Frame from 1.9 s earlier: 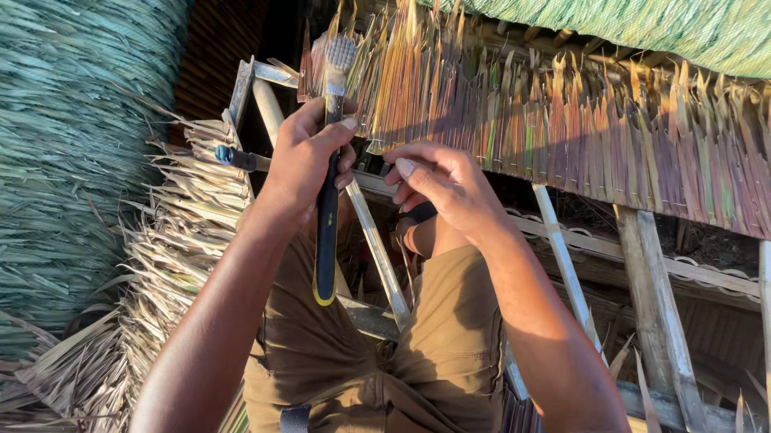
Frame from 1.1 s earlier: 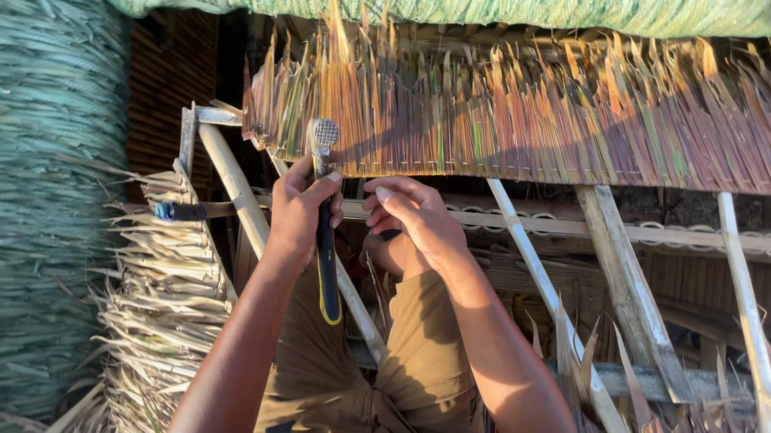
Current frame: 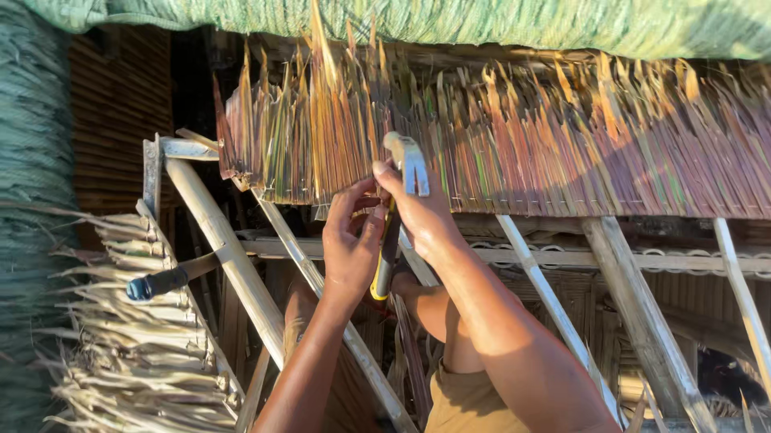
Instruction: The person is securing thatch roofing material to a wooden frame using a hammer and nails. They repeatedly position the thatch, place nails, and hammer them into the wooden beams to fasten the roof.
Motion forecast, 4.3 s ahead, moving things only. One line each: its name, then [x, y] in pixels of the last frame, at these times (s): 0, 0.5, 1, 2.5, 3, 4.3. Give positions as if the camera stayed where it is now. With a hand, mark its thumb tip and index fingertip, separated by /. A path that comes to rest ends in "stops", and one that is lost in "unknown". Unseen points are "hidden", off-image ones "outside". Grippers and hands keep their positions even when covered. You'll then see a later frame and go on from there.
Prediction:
claw hammer with black and yellow handle: [393, 210] [398, 197] [403, 201] [394, 200] [398, 197] [373, 195]
left hand: [378, 209]/[371, 181] [412, 252]/[419, 245] [374, 232]/[379, 234] [393, 296]/[391, 288] [369, 261]/[352, 240] [376, 222]/[369, 217]
right hand: [380, 167]/[384, 143] [380, 196]/[383, 193] [388, 198]/[400, 205] [374, 200]/[386, 207] [379, 197]/[391, 204] [357, 195]/[367, 200]

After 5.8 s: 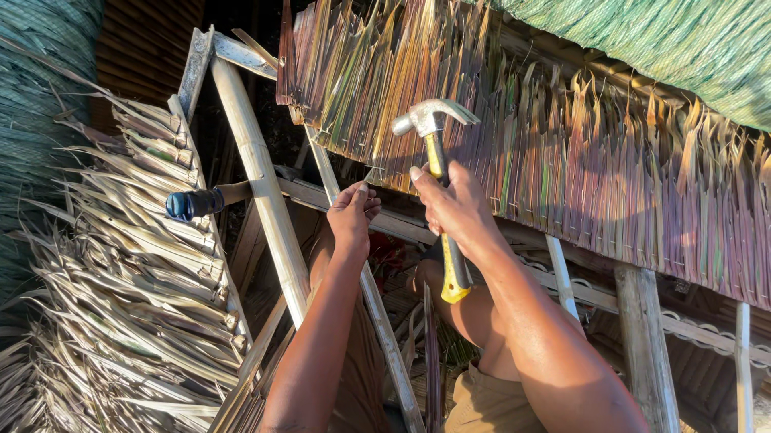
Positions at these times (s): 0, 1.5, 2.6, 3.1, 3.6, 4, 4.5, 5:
claw hammer with black and yellow handle: [442, 192] [407, 184] [462, 181] [464, 180] [475, 178] [483, 182] stops
left hand: [363, 187]/[366, 184] [332, 167]/[334, 161] [362, 180]/[367, 178] [378, 188]/[382, 191] [377, 172]/[391, 184] [388, 177]/[387, 192] [389, 189]/[390, 187] [388, 190]/[394, 192]
right hand: [414, 173]/[426, 180] [385, 146]/[386, 147] [448, 135]/[449, 145] [450, 134]/[448, 142] [466, 130]/[462, 139] [469, 136]/[470, 142] stops

